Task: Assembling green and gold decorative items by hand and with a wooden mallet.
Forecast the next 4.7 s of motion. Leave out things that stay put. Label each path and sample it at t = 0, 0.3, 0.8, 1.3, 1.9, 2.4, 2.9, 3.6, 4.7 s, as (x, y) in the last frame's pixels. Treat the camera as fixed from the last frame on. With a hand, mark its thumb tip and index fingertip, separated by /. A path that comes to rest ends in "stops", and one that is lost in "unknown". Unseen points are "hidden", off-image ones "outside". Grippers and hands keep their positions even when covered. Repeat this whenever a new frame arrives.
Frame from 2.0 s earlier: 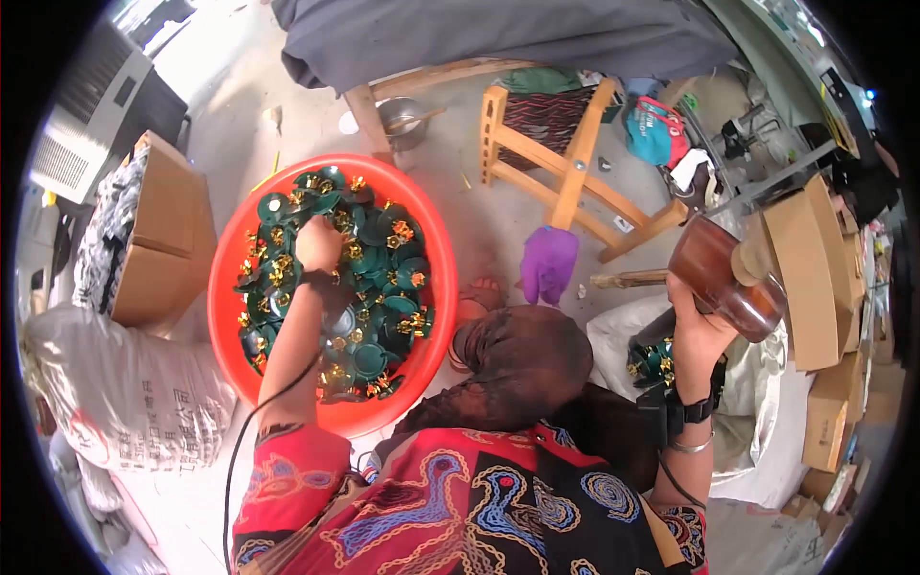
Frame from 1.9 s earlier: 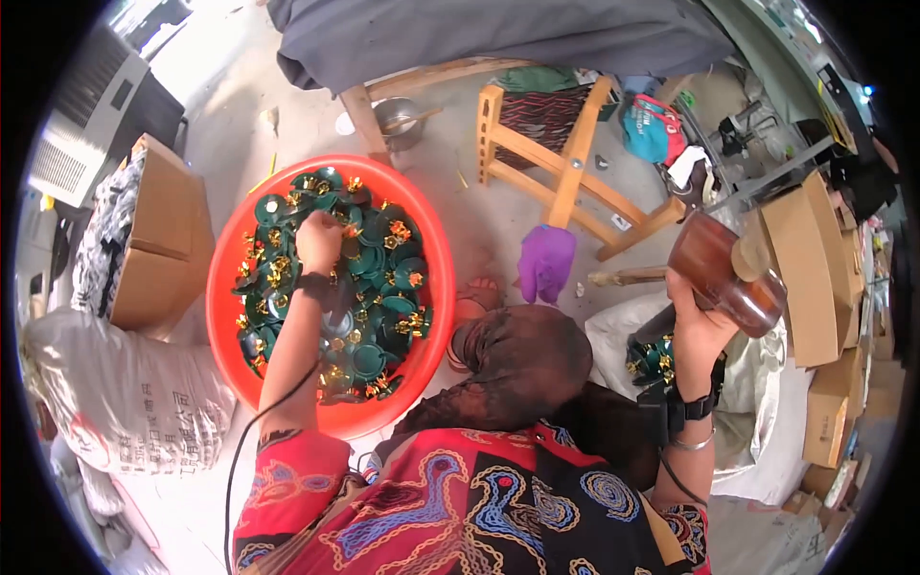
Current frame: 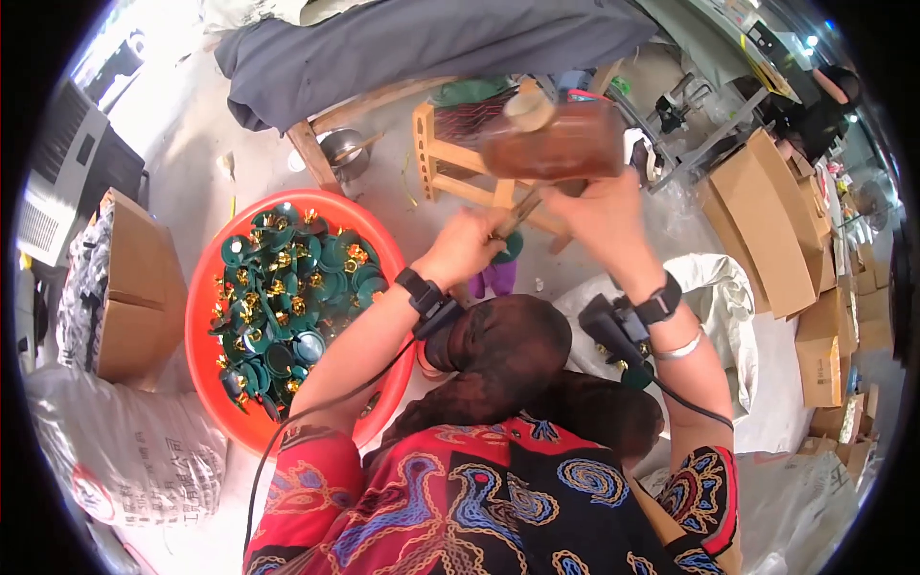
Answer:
wooden mallet: (553, 142) (850, 165) (722, 225) (663, 215) (607, 170) (549, 158) (592, 128) (749, 145) (676, 239)
wooden punch stick: (519, 213) (745, 121) (599, 220) (550, 233) (523, 208) (518, 209) (513, 209) (634, 161) (563, 247)
green disc with gold ornament: (507, 246) (615, 259) hidden hidden hidden hidden hidden hidden hidden
green disc with gold ornament: hidden hidden hidden hidden (498, 238) (509, 242) (502, 241) (496, 219) hidden
left hand: (503, 244)/(509, 228) (621, 260)/(638, 225) (327, 238)/(325, 227) (370, 297)/(366, 293) (489, 222)/(490, 226) (514, 225)/(512, 213) (510, 228)/(508, 219) (496, 213)/(503, 201) (355, 272)/(353, 266)
right hand: (540, 190)/(545, 168) (779, 148)/(794, 139) (646, 227)/(726, 192) (603, 230)/(635, 203) (560, 200)/(584, 162) (533, 189)/(538, 165) (599, 171)/(586, 119) (693, 160)/(727, 125) (616, 250)/(639, 227)

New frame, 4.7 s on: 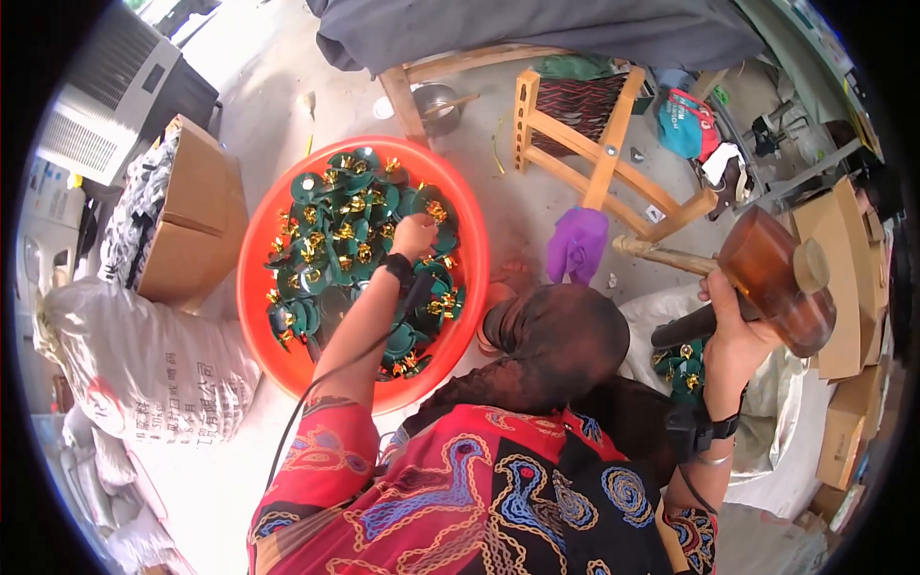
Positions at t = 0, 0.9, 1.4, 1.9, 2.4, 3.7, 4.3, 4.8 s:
wooden mallet: (776, 282) (756, 282) (754, 289) (756, 290) (744, 286) (693, 181) (768, 84) (713, 128)
wooden punch stick: (668, 257) (653, 268) (648, 276) (650, 290) (642, 294) (628, 203) stops
green disc with gold ornament: hidden hidden hidden hidden (426, 216) (597, 226) (597, 236) (602, 235)
left hand: (436, 229)/(434, 222) (434, 229)/(427, 223) (439, 231)/(427, 234) (433, 220)/(418, 219) (424, 216)/(404, 208) (587, 212)/(577, 209) (605, 231)/(609, 216) (607, 235)/(611, 220)
right hand: (719, 275)/(745, 259) (697, 284)/(724, 267) (698, 291)/(715, 281) (700, 291)/(721, 277) (688, 293)/(710, 277) (656, 196)/(672, 169) (737, 144)/(752, 123) (692, 177)/(695, 144)

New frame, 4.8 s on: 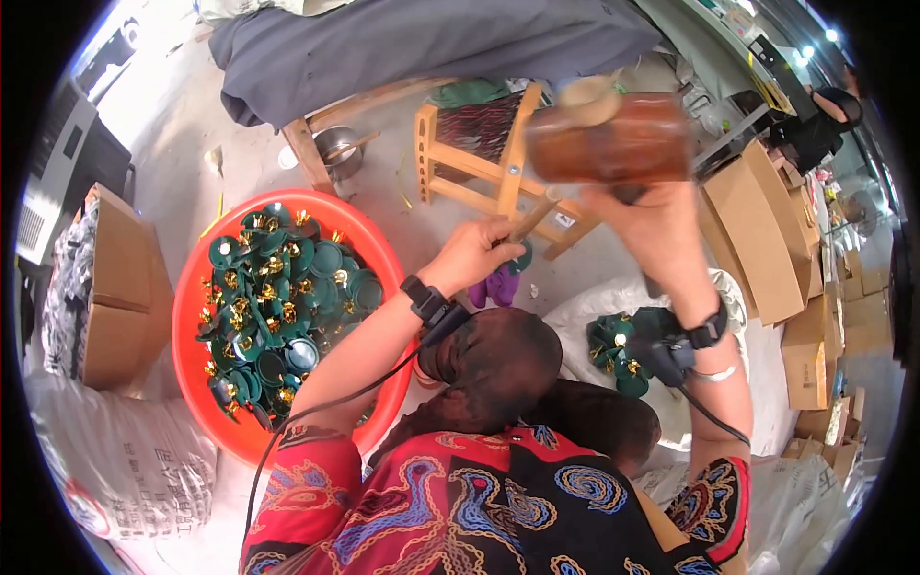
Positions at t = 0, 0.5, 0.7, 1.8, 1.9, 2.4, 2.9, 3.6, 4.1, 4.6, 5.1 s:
wooden mallet: (609, 138) (848, 197) (862, 254) (707, 242) (717, 225) (604, 175) (562, 167) (587, 146) (773, 200) (823, 321) (683, 256)
wooden punch stick: (530, 220) (744, 210) (757, 239) (588, 254) (595, 237) (535, 221) (532, 225) (531, 222) (659, 217) (719, 279) (570, 273)
green disc with gold ornament: (515, 253) (585, 256) (682, 308) hidden hidden hidden hidden hidden hidden hidden hidden
green disc with gold ornament: hidden hidden hidden (373, 271) (410, 239) (509, 246) (518, 257) (515, 257) (509, 240) hidden hidden
left hand: (520, 252)/(521, 237) (591, 256)/(594, 230) (671, 274)/(689, 229) (368, 267)/(369, 265) (391, 244)/(392, 240) (492, 247)/(495, 242) (527, 248)/(526, 232) (518, 250)/(517, 239) (507, 226)/(518, 216) (591, 194)/(598, 174) (365, 272)/(356, 262)
right hand: (594, 188)/(594, 157) (794, 201)/(805, 194) (807, 249)/(833, 229) (637, 256)/(681, 220) (642, 239)/(692, 198) (568, 203)/(582, 172) (553, 203)/(559, 181) (578, 190)/(580, 161) (714, 217)/(750, 180) (771, 300)/(823, 283) (624, 270)/(651, 246)

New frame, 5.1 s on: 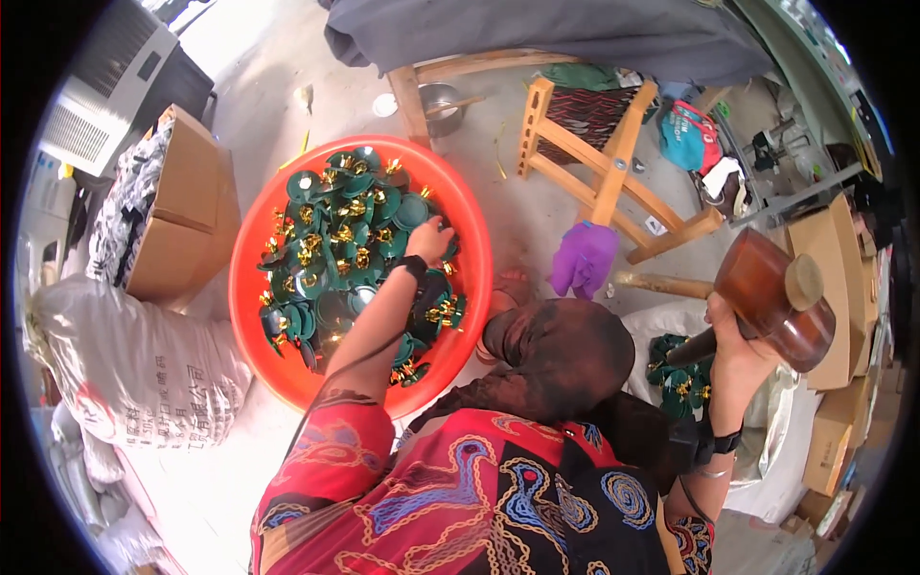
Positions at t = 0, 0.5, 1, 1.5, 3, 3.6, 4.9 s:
wooden mallet: (775, 299) (795, 285) (720, 196) (726, 145) (857, 380) (765, 292) (679, 181)
wooden punch stick: (667, 285) (689, 271) (642, 224) (640, 217) (781, 311) (662, 259) (633, 229)
green disc with gold ornament: hidden (491, 215) (604, 240) (613, 252) hidden hidden hidden
green disc with gold ornament: hidden hidden hidden hidden hidden (423, 205) (614, 251)
left hand: (448, 232)/(441, 220) (473, 216)/(475, 207) (590, 236)/(593, 228) (619, 244)/(621, 232) (598, 172)/(601, 151) (425, 206)/(414, 205) (614, 236)/(621, 212)
right hand: (719, 296)/(748, 279) (736, 283)/(778, 255) (680, 218)/(698, 191) (717, 204)/(730, 184) (815, 356)/(873, 350) (708, 288)/(751, 264) (674, 216)/(680, 197)

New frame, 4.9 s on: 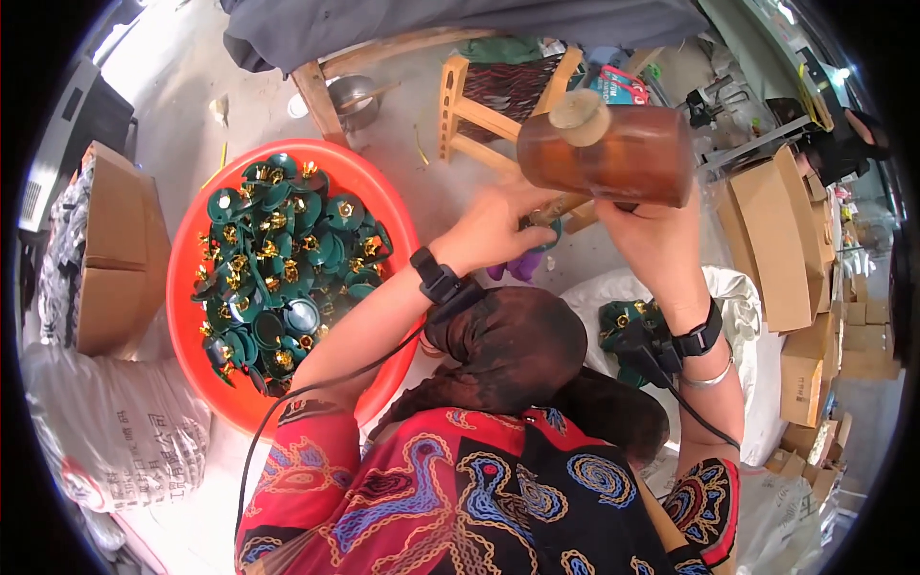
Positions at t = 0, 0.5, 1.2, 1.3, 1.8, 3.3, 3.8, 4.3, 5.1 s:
wooden mallet: (605, 152) (687, 174) (882, 256) (888, 265) (786, 271) hidden hidden (646, 257) (703, 263)
wooden punch stick: (559, 207) (566, 192) (786, 231) (788, 232) (667, 235) hidden hidden hidden (601, 246)
green disc with gold ornament: (542, 231) (542, 232) (607, 250) (631, 261) hidden hidden hidden hidden hidden
left hand: (540, 216)/(544, 189) (545, 227)/(548, 208) (603, 249)/(619, 224) (626, 264)/(646, 238) (342, 169)/(341, 166) (375, 269)/(372, 254) (375, 304)/(373, 290) (370, 296)/(364, 286) (353, 226)/(350, 204)
right hand: (602, 190)/(607, 169) (697, 201)/(702, 165) (816, 242)/(836, 227) (836, 254)/(854, 243) (721, 262)/(781, 241) (622, 245)/(645, 223) (646, 284)/(686, 242) (635, 280)/(665, 249) (644, 266)/(686, 234)

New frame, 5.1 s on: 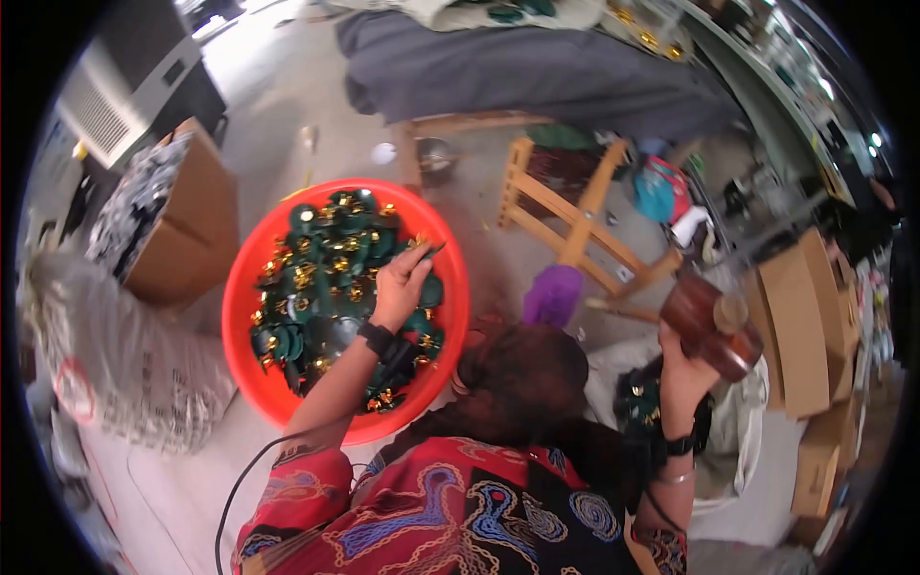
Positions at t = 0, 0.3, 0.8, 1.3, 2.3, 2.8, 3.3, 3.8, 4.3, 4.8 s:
wooden mallet: (712, 329) (738, 285) (645, 242) (667, 214) (724, 255) (832, 373) (692, 305) (677, 316) (707, 306) (687, 258)
wooden punch stick: (627, 310) (637, 278) (598, 269) (602, 267) (649, 271) (743, 309) (607, 314) (602, 320) (615, 294) (609, 276)
green disc with gold ornament: (425, 249) (581, 288) (577, 286) (578, 295) (582, 296) hidden hidden hidden hidden hidden
green disc with gold ornament: hidden hidden hidden hidden hidden hidden hidden (327, 286) (447, 252) (570, 290)
left hand: (428, 263)/(430, 244) (560, 306)/(584, 294) (557, 304)/(582, 295) (591, 292)/(591, 280) (585, 296)/(589, 281) (656, 279)/(669, 252) (353, 293)/(331, 272) (350, 298)/(347, 294) (440, 243)/(442, 245) (568, 277)/(564, 286)
right hand: (661, 329)/(700, 305) (684, 288)/(711, 268) (628, 264)/(633, 243) (654, 261)/(666, 242) (694, 275)/(713, 248) (797, 341)/(835, 335) (650, 317)/(693, 284) (645, 331)/(671, 303) (661, 309)/(702, 287) (642, 278)/(660, 252)

